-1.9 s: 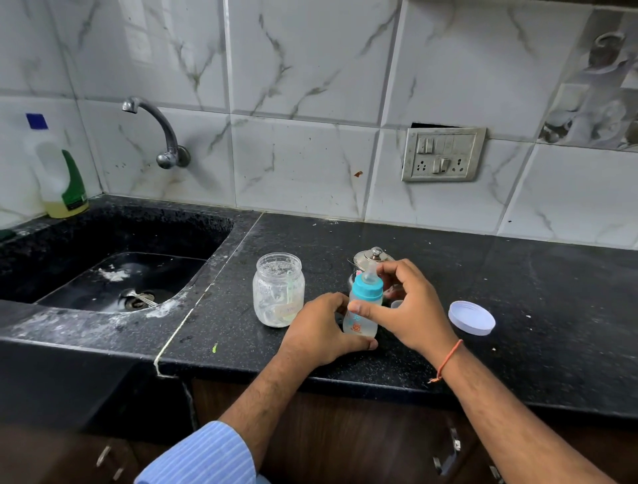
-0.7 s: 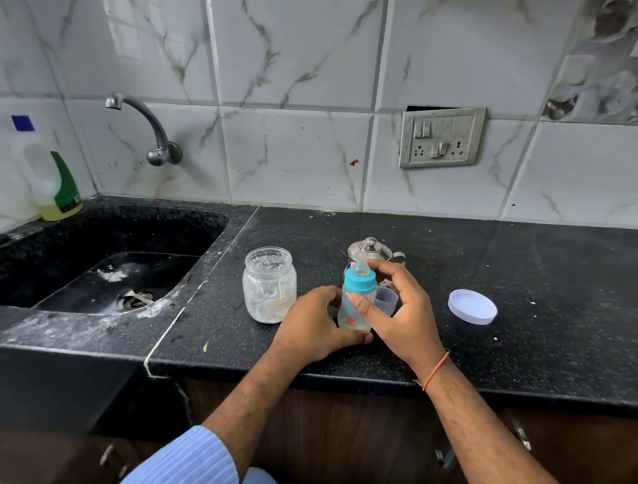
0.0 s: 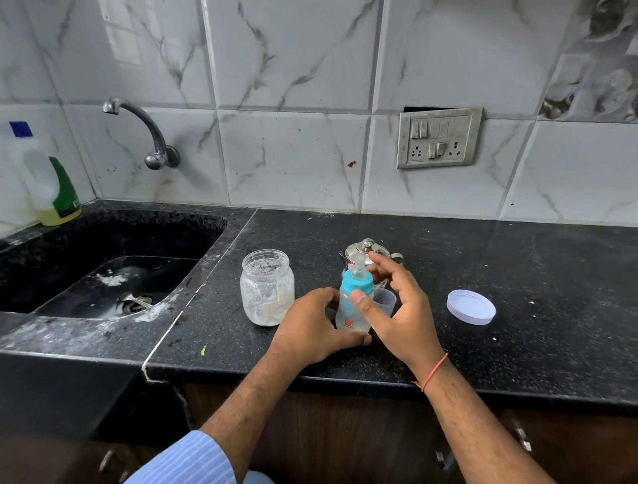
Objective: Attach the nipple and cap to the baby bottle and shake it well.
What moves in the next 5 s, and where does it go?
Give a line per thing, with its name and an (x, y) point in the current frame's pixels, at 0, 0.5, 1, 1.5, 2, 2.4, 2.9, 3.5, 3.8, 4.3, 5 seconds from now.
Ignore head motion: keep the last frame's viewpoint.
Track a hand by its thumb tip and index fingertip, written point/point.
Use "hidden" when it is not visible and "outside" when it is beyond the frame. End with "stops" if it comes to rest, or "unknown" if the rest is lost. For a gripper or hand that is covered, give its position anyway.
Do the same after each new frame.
clear plastic bottle cap: (384, 300) (384, 300) (384, 300) (384, 300) (384, 300) (384, 300) (384, 300) (384, 300) (384, 300) (386, 299) (355, 268)
left hand: (372, 339)/(346, 305) (374, 331)/(345, 299) (376, 335)/(356, 300) (369, 321)/(354, 296) (364, 335)/(346, 310) (353, 331)/(349, 306) (365, 331)/(352, 307) (373, 337)/(344, 308) (369, 339)/(344, 300) stops
right hand: (357, 291)/(370, 257) (360, 293)/(362, 264) (358, 295)/(361, 265) (355, 296)/(356, 268) (356, 295)/(357, 268) (357, 294)/(358, 267) (358, 293)/(359, 265) (361, 292)/(364, 267) (396, 302)/(400, 277) (378, 315)/(389, 289) (366, 274)/(336, 248)

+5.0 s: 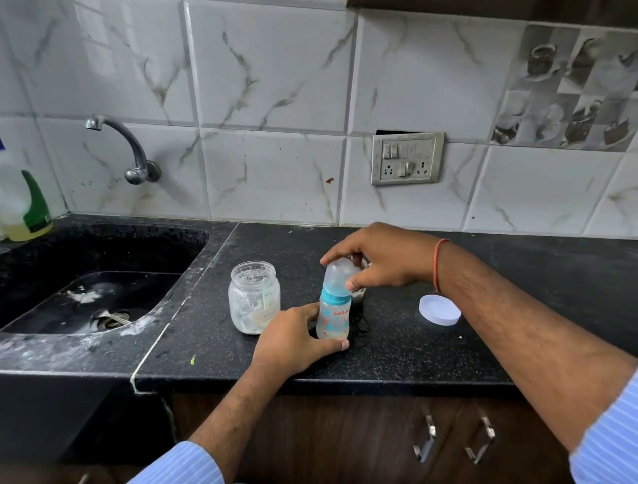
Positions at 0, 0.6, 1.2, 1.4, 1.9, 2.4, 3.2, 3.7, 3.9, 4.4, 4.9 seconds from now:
clear printed baby bottle: (333, 320) (334, 321) (334, 319) (340, 320) (366, 304) (377, 299) (362, 311) (363, 302) (355, 314) (356, 315) (361, 310)
nipple with blue screw ring: (336, 294) (334, 296) (336, 293) (348, 291) (385, 278) (400, 277) (381, 283) (386, 277) (372, 284) (374, 285) (381, 282)
clear plastic bottle cap: (340, 274) (335, 282) (337, 278) (352, 277) (394, 268) (412, 270) (392, 272) (397, 267) (381, 272) (383, 273) (392, 271)
left hand: (347, 341)/(329, 304) (347, 341)/(331, 311) (343, 348)/(334, 317) (351, 353)/(333, 299) (353, 347)/(335, 300) (350, 340)/(338, 305) (349, 343)/(337, 302) stops
right hand: (347, 282)/(319, 258) (334, 288)/(317, 267) (324, 331)/(357, 257) (332, 326)/(364, 255) (362, 298)/(400, 263) (379, 289)/(414, 266) (363, 299)/(396, 268) (366, 293)/(399, 266) (357, 301)/(386, 267) (358, 303)/(388, 267) (364, 298)/(396, 268)

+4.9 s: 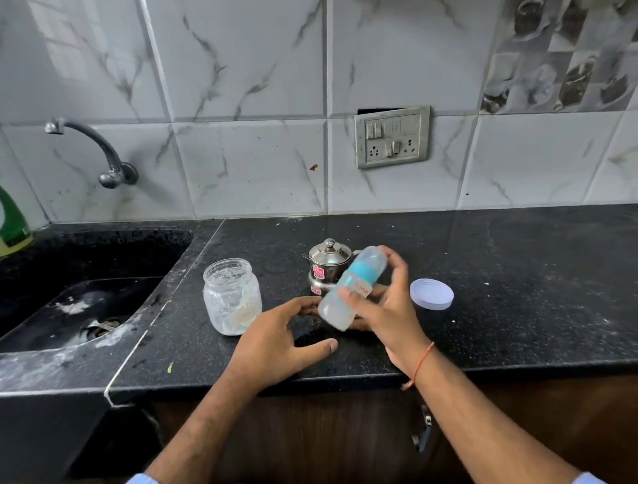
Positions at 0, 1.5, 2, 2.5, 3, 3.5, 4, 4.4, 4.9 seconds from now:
clear printed baby bottle: (345, 301) (345, 289) (356, 287) (366, 275) (371, 271) (370, 272) (372, 272) (351, 284) (353, 284)
nipple with blue screw ring: (364, 270) (368, 266) (380, 264) (398, 262) (406, 263) (405, 266) (407, 268) (379, 264) (381, 265)
clear plastic bottle cap: (372, 258) (378, 255) (392, 256) (413, 258) (419, 259) (418, 264) (420, 267) (393, 257) (395, 258)
left hand: (333, 342)/(321, 298) (336, 346)/(311, 279) (336, 345)/(314, 283) stops
right hand: (346, 288)/(379, 254) (348, 282)/(379, 255) (359, 279)/(390, 254) (368, 271)/(400, 255) (372, 269)/(403, 254) (372, 269)/(401, 256) (375, 269)/(404, 258) (362, 273)/(391, 256) (363, 274)/(392, 258)

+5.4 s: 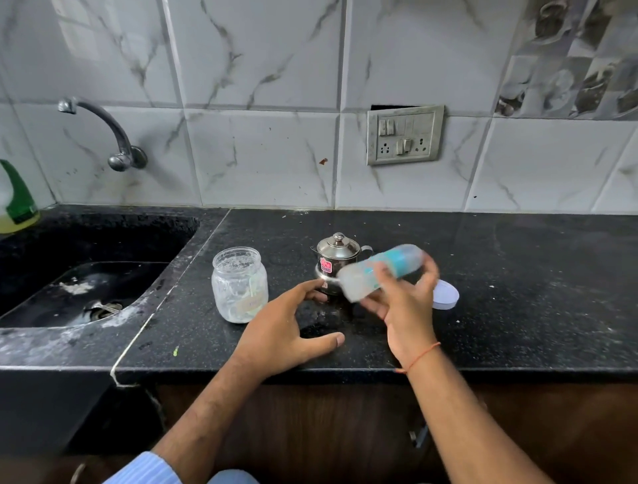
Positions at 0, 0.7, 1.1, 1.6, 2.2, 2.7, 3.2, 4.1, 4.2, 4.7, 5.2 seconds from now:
clear printed baby bottle: (365, 277) (346, 303) (371, 277) (375, 276) (347, 306) (348, 305) (347, 306) (376, 272) (345, 301) (345, 305) (345, 307)
nipple with blue screw ring: (396, 262) (367, 273) (404, 266) (407, 266) (365, 275) (367, 273) (365, 274) (409, 266) (367, 272) stops
clear plastic bottle cap: (410, 256) (376, 261) (416, 262) (421, 262) (373, 262) (375, 261) (373, 263) (423, 264) (375, 261) (370, 263) (369, 263)
right hand: (376, 270)/(405, 256) (357, 283)/(380, 258) (383, 267)/(407, 255) (386, 266)/(411, 256) (359, 282)/(381, 258) (360, 280)/(382, 257) (359, 280)/(381, 257) (387, 262)/(410, 257) (361, 276)/(382, 257) stops

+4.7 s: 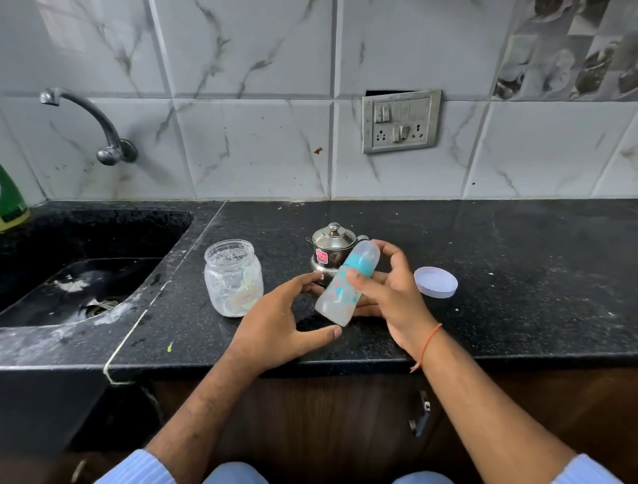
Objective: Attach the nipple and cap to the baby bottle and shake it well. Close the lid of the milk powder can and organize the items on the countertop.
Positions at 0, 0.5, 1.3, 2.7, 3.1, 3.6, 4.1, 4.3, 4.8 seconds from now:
clear printed baby bottle: (341, 296) (341, 299) (321, 290) (357, 263) (331, 295) (374, 298) (392, 269) stops
nipple with blue screw ring: (359, 264) (359, 265) (337, 252) (391, 248) (350, 262) (386, 266) (397, 242) (394, 236) (394, 234)
clear plastic bottle cap: (366, 252) (365, 253) (342, 239) (404, 243) (357, 248) (392, 250) (399, 228) (396, 223) (396, 222)
left hand: (338, 330)/(320, 272) (339, 332)/(320, 274) (320, 305)/(319, 324) (341, 326)/(319, 272) (340, 328)/(319, 274) (339, 324)/(318, 270) (340, 328)/(322, 270) (340, 329)/(322, 272) (319, 307)/(288, 322)
right hand: (353, 267)/(374, 248) (355, 267)/(374, 248) (334, 285)/(347, 238) (363, 261)/(394, 242) (341, 280)/(367, 244) (373, 299)/(400, 240) (387, 274)/(402, 218) (385, 269)/(401, 217) (400, 282)/(447, 234)

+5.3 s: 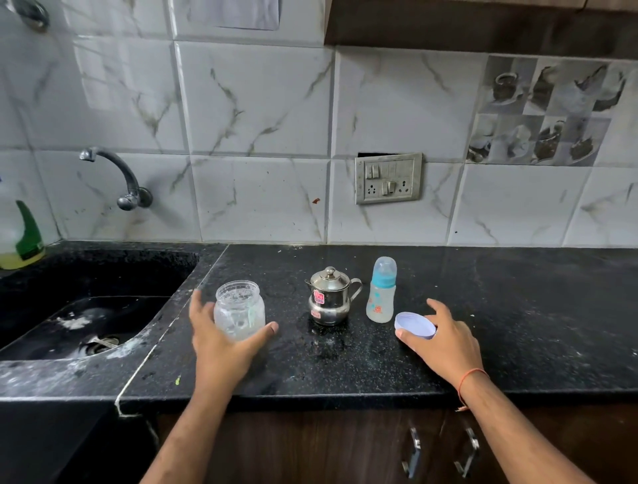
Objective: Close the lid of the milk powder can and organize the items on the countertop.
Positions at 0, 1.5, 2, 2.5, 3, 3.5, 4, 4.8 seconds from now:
clear milk powder jar: (239, 311) (328, 331) stops
white round jar lid: (415, 324) (292, 301) (298, 300) (293, 299) (302, 300) stops
left hand: (278, 328)/(200, 293) (346, 358)/(317, 318) (345, 356)/(316, 315) (344, 357)/(315, 315) (344, 358)/(315, 316) (344, 357)/(313, 314) stops
right hand: (397, 328)/(429, 299) (322, 322)/(306, 287) (337, 326)/(301, 299) (345, 318)/(302, 302) (333, 323)/(299, 294) (333, 317)/(299, 292) (328, 317)/(301, 292) (315, 295)/(321, 280)

